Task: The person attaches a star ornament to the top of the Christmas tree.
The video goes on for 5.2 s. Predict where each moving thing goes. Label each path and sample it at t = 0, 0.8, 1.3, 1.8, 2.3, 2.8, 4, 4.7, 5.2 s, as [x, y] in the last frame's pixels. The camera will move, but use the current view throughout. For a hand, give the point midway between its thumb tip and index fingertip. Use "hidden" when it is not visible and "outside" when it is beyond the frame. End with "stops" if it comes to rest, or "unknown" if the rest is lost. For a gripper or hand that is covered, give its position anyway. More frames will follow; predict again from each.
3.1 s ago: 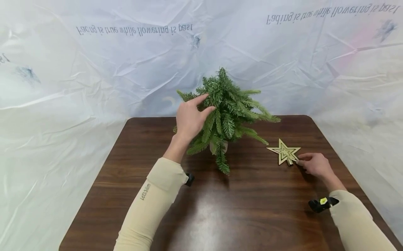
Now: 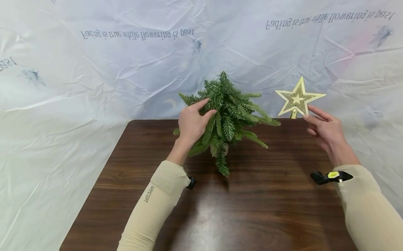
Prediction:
gold star tree topper: [298, 99] [290, 87] [286, 80] [281, 73] [275, 67] [269, 63] [251, 51] [237, 43] [226, 45]
right hand: [309, 110] [302, 99] [297, 92] [292, 86] [286, 80] [280, 76] [262, 64] [249, 56] [238, 56]

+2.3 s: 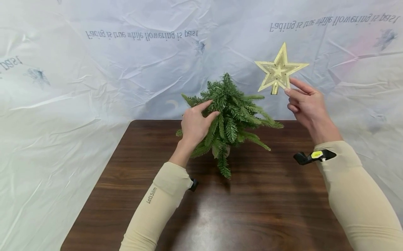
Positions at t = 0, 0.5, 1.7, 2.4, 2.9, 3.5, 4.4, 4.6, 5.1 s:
gold star tree topper: [279, 70] [273, 65] [255, 53] [241, 45] [230, 46] [226, 52] [227, 62] stops
right hand: [290, 83] [283, 78] [266, 67] [253, 58] [242, 58] [239, 63] [238, 74] [240, 76] [241, 78]

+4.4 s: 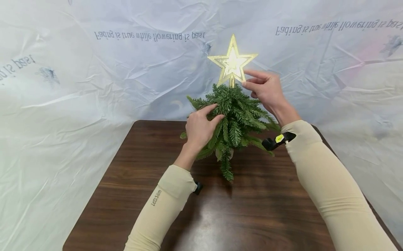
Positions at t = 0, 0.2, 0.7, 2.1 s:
right hand: [244, 76] [245, 78] [246, 80] [269, 82]

